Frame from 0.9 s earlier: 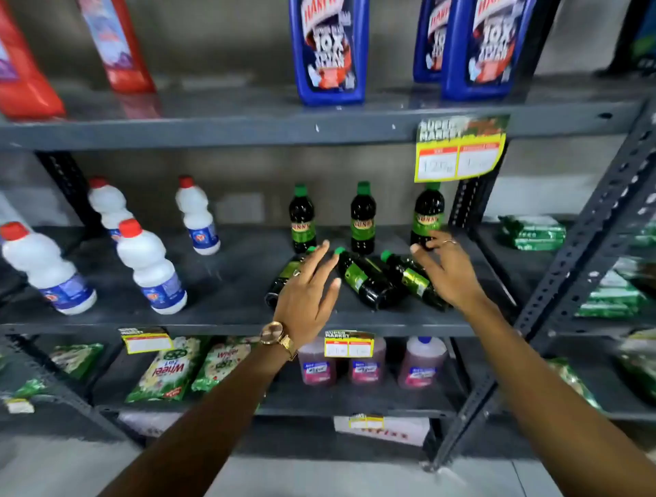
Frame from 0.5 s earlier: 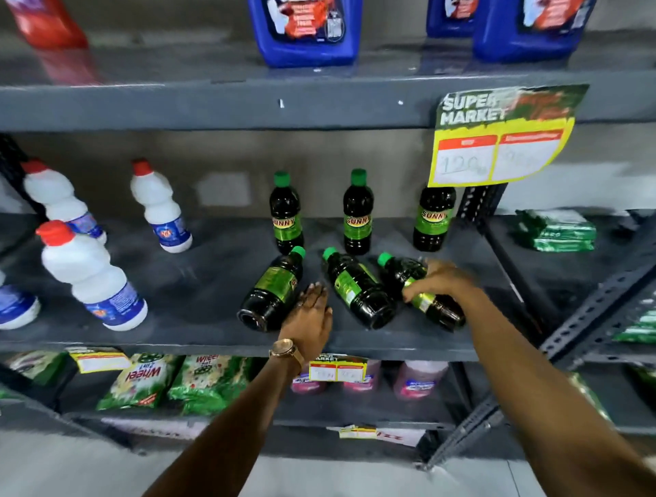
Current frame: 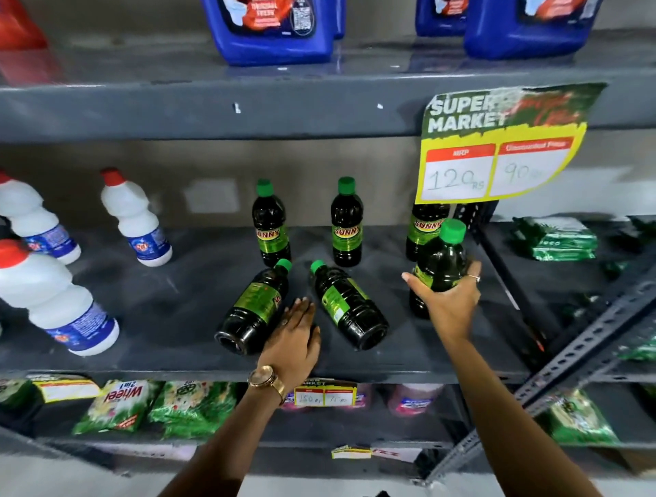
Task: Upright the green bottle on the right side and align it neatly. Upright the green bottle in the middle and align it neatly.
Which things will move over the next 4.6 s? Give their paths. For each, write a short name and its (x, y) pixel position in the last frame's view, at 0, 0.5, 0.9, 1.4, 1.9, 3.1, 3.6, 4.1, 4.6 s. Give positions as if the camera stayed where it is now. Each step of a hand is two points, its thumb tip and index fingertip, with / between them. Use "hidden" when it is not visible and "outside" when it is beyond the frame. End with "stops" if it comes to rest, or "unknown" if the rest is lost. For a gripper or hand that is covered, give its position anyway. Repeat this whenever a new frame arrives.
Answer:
dark bottle with green cap and label: (437, 271) (430, 263) (430, 258) (434, 263) (463, 322) stops
dark bottle with green cap and label: (347, 304) (347, 304) (347, 304) (347, 304) (347, 304) (342, 303) (356, 278) (353, 277) (354, 289)
left hand: (316, 326)/(310, 298) (316, 327)/(312, 300) (318, 327)/(312, 299) (318, 327)/(312, 298) (320, 328)/(311, 300) (213, 312)/(208, 287) stops
right hand: (406, 274)/(450, 261) (401, 296)/(436, 271) (392, 289)/(438, 270) (403, 299)/(439, 282) (422, 355)/(463, 338) (323, 314)/(350, 306) (324, 302)/(367, 277) (317, 311)/(362, 287) (320, 324)/(359, 306)

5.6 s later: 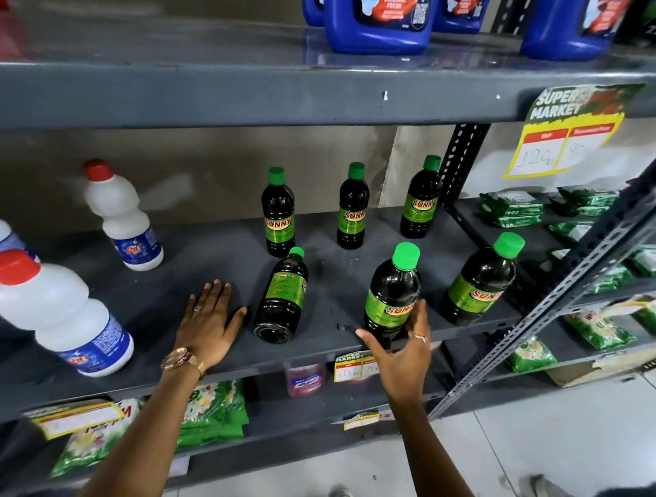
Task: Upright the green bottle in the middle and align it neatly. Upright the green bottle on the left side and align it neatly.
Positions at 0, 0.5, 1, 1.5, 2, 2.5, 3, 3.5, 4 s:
dark bottle with green cap and label: (283, 296) (281, 295) (300, 269) (296, 255) (292, 259) (300, 301) (299, 300) (289, 302) (284, 303)
left hand: (241, 310)/(225, 284) (241, 308)/(218, 284) (240, 307)/(219, 282) (241, 307)/(219, 281) (242, 306)/(219, 282) (240, 309)/(219, 282) (240, 308)/(220, 284) (312, 362)/(280, 315) (323, 353)/(263, 315)
right hand: (362, 335)/(412, 310) (266, 279)/(302, 311) (274, 281)/(300, 276) (262, 290)/(309, 263) (272, 303)/(298, 271) (282, 357)/(310, 311) (287, 360)/(311, 309) (377, 346)/(410, 305) (375, 345)/(391, 302)

